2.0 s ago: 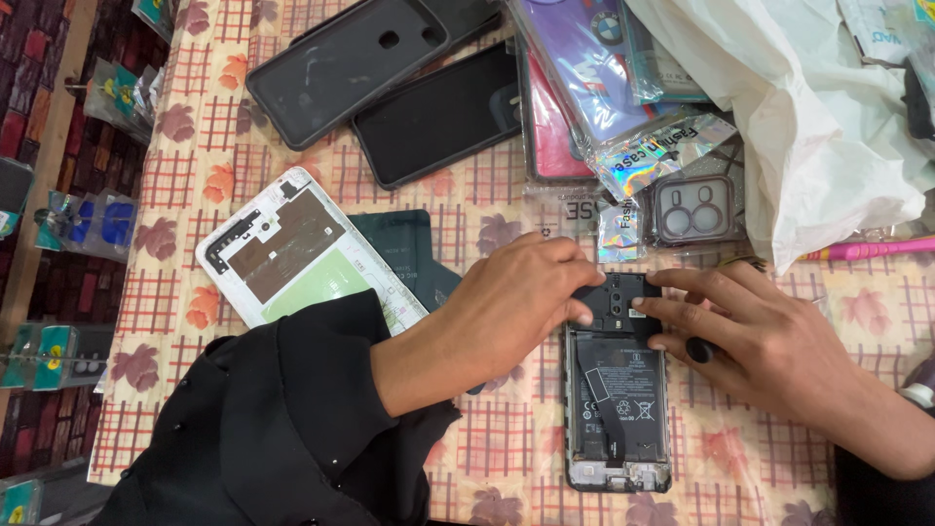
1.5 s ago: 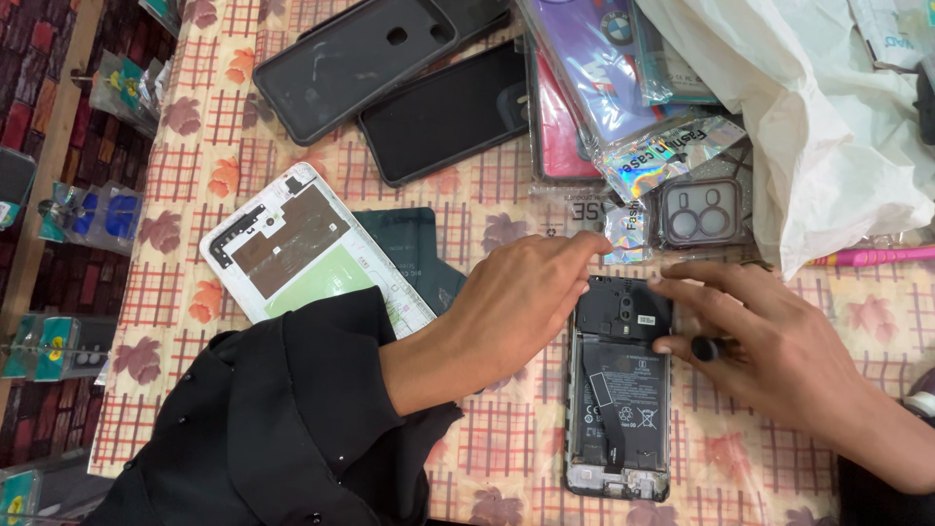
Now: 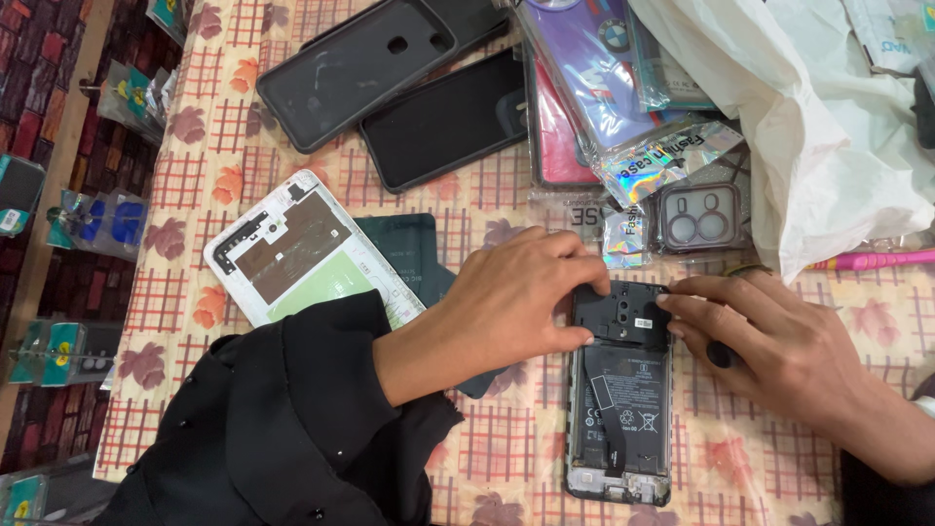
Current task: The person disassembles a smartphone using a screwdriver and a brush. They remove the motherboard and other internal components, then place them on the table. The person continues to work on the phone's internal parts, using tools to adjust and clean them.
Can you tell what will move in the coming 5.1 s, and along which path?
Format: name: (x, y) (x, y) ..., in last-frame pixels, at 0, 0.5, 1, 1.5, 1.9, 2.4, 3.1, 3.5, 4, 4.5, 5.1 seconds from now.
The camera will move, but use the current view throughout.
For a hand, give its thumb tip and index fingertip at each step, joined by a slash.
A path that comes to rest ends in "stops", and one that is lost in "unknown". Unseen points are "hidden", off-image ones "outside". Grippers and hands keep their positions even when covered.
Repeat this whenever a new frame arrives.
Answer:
black and green screwdriver: hidden hidden hidden (843, 300) (830, 277) (802, 318) (772, 317) (794, 316) (823, 304) (819, 308) (816, 308)
left hand: (581, 340)/(593, 293) (591, 349)/(597, 306) (588, 328)/(586, 309) (479, 255)/(484, 256) (498, 270)/(499, 267) (633, 303)/(640, 298) (644, 298)/(664, 289) (648, 289)/(674, 284) (635, 316)/(648, 304) (632, 321)/(649, 309) (640, 312)/(643, 302)
right hand: (685, 330)/(675, 301) (681, 334)/(665, 305) (695, 344)/(672, 298) (802, 291)/(797, 281) (778, 280)/(827, 236) (759, 304)/(791, 277) (738, 306)/(755, 281) (749, 304)/(789, 273) (766, 302)/(846, 261) (760, 302)/(833, 262) (760, 305)/(827, 260)

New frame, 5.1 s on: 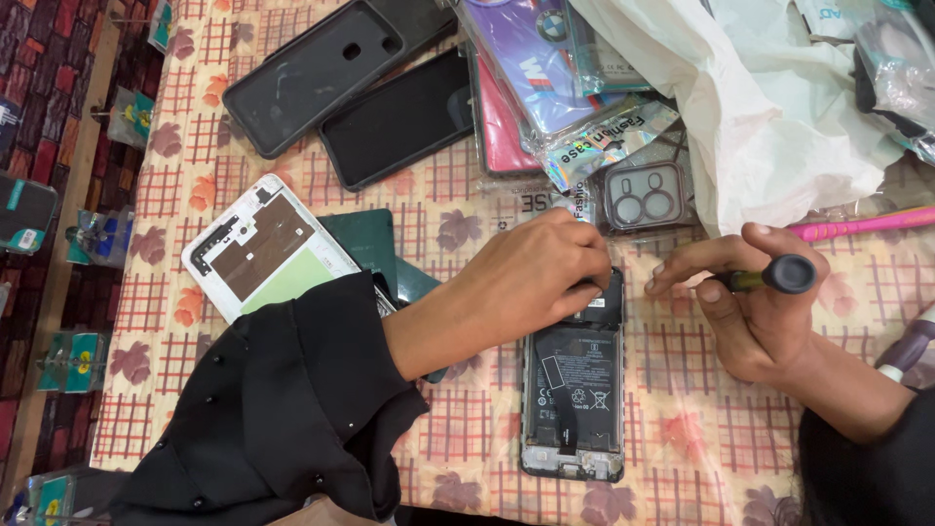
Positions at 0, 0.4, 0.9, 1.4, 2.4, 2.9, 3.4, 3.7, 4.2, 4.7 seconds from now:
black and green screwdriver: (752, 279) (751, 279) (753, 279) (751, 281) (749, 284) (767, 277) (744, 284) (763, 245) (761, 278) (707, 321)
left hand: (590, 295)/(594, 285) (584, 294)/(587, 286) (585, 292)/(591, 279) (582, 300)/(584, 285) (589, 286)/(582, 278) (588, 291)/(584, 267) stops
right hand: (706, 281)/(753, 229) (707, 280)/(752, 229) (708, 280)/(755, 236) (706, 282)/(748, 238) (704, 281)/(751, 243) (713, 280)/(717, 242) (719, 272)/(764, 255) (730, 275)/(738, 218) (708, 311)/(714, 260) (785, 336)/(664, 315)

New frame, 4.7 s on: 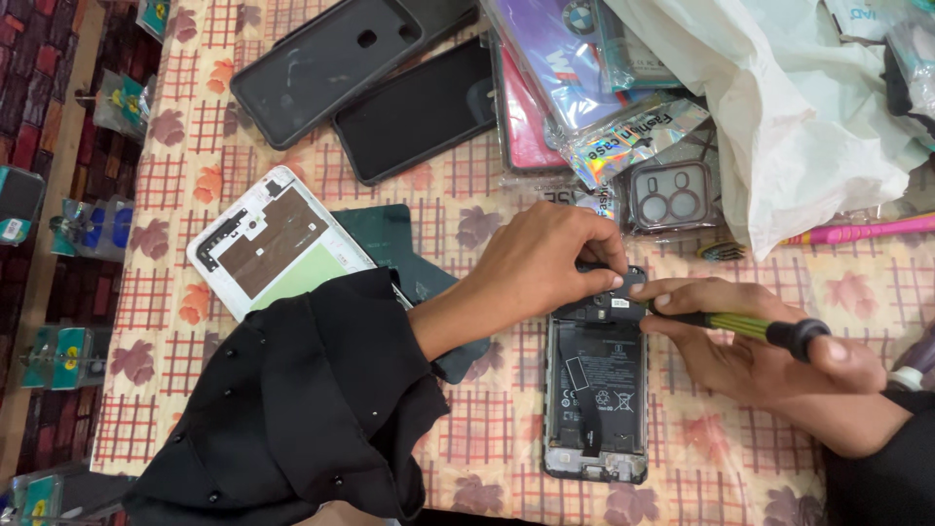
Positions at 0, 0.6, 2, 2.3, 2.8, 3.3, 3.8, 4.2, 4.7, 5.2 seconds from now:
black and green screwdriver: (735, 323) (709, 304) (680, 312) (684, 307) (685, 276) (692, 300) (698, 307) (701, 284) (679, 310) (689, 290)
left hand: (612, 282)/(612, 269) (610, 285)/(611, 270) (612, 286)/(610, 271) (613, 283)/(611, 269) (617, 288)/(608, 270) (614, 286)/(609, 271) (568, 323)/(612, 285) (572, 320)/(620, 283) (573, 318)/(615, 278) (576, 331)/(629, 245)
right hand: (816, 340)/(689, 317) (775, 318)/(664, 299) (640, 333)/(718, 306) (661, 320)/(666, 280) (649, 307)/(697, 285) (650, 310)/(710, 264) (686, 314)/(752, 305) (664, 326)/(734, 289) (668, 319)/(712, 287) (651, 308)/(694, 289)

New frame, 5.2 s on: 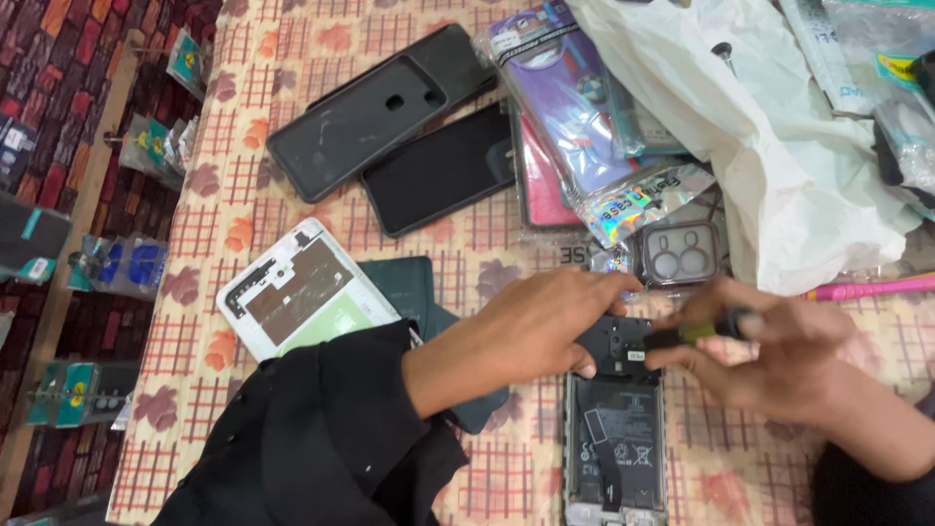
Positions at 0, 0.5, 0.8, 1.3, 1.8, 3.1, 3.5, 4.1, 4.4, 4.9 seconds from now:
black plastic motherboard cover: (618, 348) (644, 331) (640, 337) (624, 335) (621, 336) stops
black and green screwdriver: (694, 332) (771, 290) (742, 292) (725, 341) (716, 346) (673, 345) (676, 335) (681, 333) (686, 316) (687, 343)
left hand: (588, 371)/(635, 289) (591, 370)/(635, 290) (579, 374)/(619, 301) (590, 371)/(608, 329) (591, 368)/(604, 328) (590, 370)/(608, 326) stops
right hand: (658, 348)/(700, 330) (718, 299)/(840, 241) (691, 308)/(801, 262) (715, 363)/(695, 332) (738, 366)/(691, 350) (655, 372)/(709, 344) (654, 353)/(714, 311) (667, 354)/(723, 327) (658, 341)/(734, 302) (677, 359)/(729, 344)

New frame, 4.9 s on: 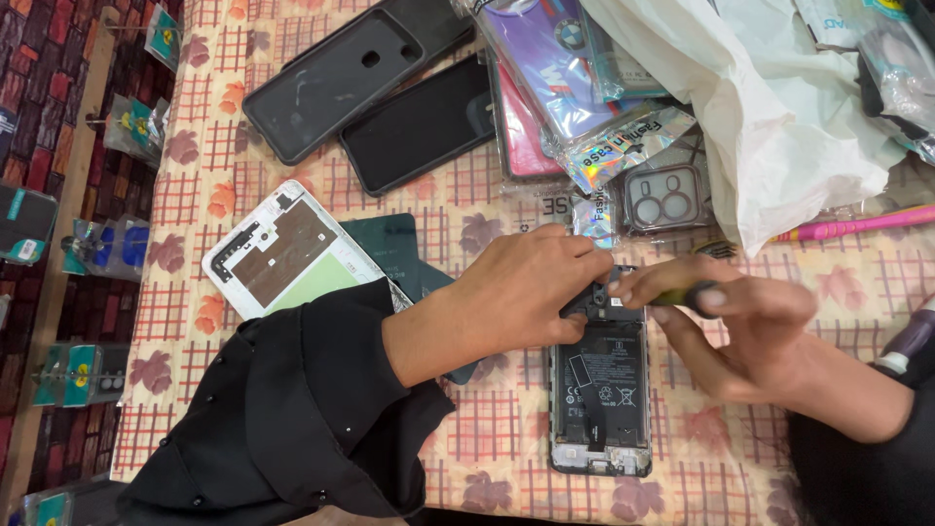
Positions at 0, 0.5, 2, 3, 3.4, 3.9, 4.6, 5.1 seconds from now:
black plastic motherboard cover: (603, 298) (606, 298) (612, 303) (637, 281) (639, 275) (476, 329) (482, 337) (482, 337)
black and green screwdriver: (672, 297) (667, 289) (672, 278) (788, 246) (779, 241) (708, 210) (563, 282) (555, 295)
left hand: (574, 326)/(593, 280) (572, 328)/(593, 277) (576, 330)/(607, 239) (585, 306)/(602, 267) (597, 275)/(611, 264) (482, 324)/(492, 317) (484, 343)/(492, 336) (487, 344)/(494, 333)
right hand: (664, 315)/(713, 295) (652, 319)/(731, 283) (645, 302)/(710, 265) (711, 257)/(800, 205) (707, 252)/(833, 204) (650, 243)/(787, 166) (543, 311)/(591, 248) (537, 319)/(575, 258)

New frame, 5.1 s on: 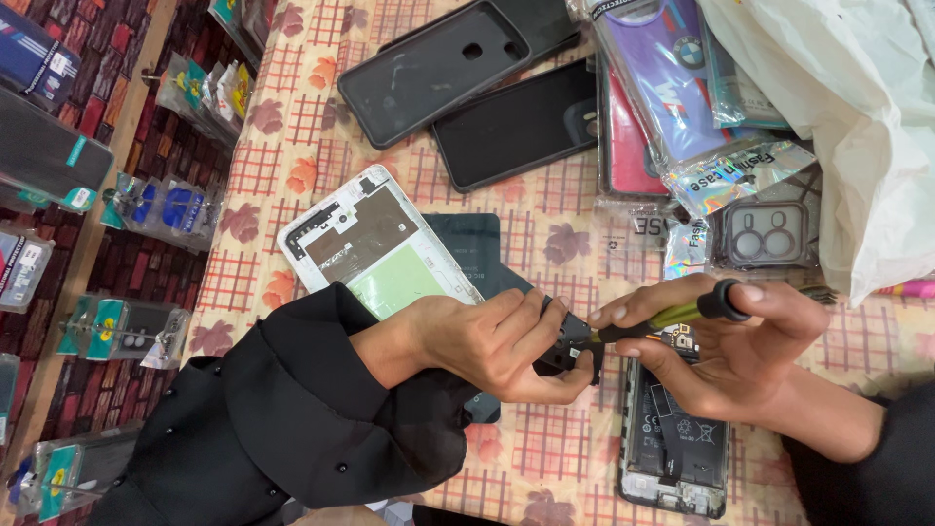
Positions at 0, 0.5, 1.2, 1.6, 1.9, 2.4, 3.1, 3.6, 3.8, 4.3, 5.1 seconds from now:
black and green screwdriver: (668, 317) (653, 332) (637, 317) (654, 307) (651, 330) (663, 288) (658, 321) (666, 301) (658, 312) (674, 361) (677, 351)
left hand: (572, 356)/(584, 346) (567, 358)/(581, 346) (568, 355)/(582, 347) (570, 345)/(581, 349) (574, 351)/(580, 347) (574, 343)/(584, 335) (580, 354)/(580, 343) (577, 340)/(586, 332) (577, 350)/(581, 344) (582, 374)/(597, 355) (574, 378)/(591, 370)
right hand: (629, 338)/(717, 284) (616, 352)/(703, 303) (613, 356)/(704, 293) (610, 348)/(705, 272) (617, 363)/(707, 317) (622, 330)/(721, 255) (623, 353)/(713, 299) (634, 332)/(730, 274) (634, 340)/(710, 285) (639, 392)/(670, 323) (658, 396)/(647, 350)

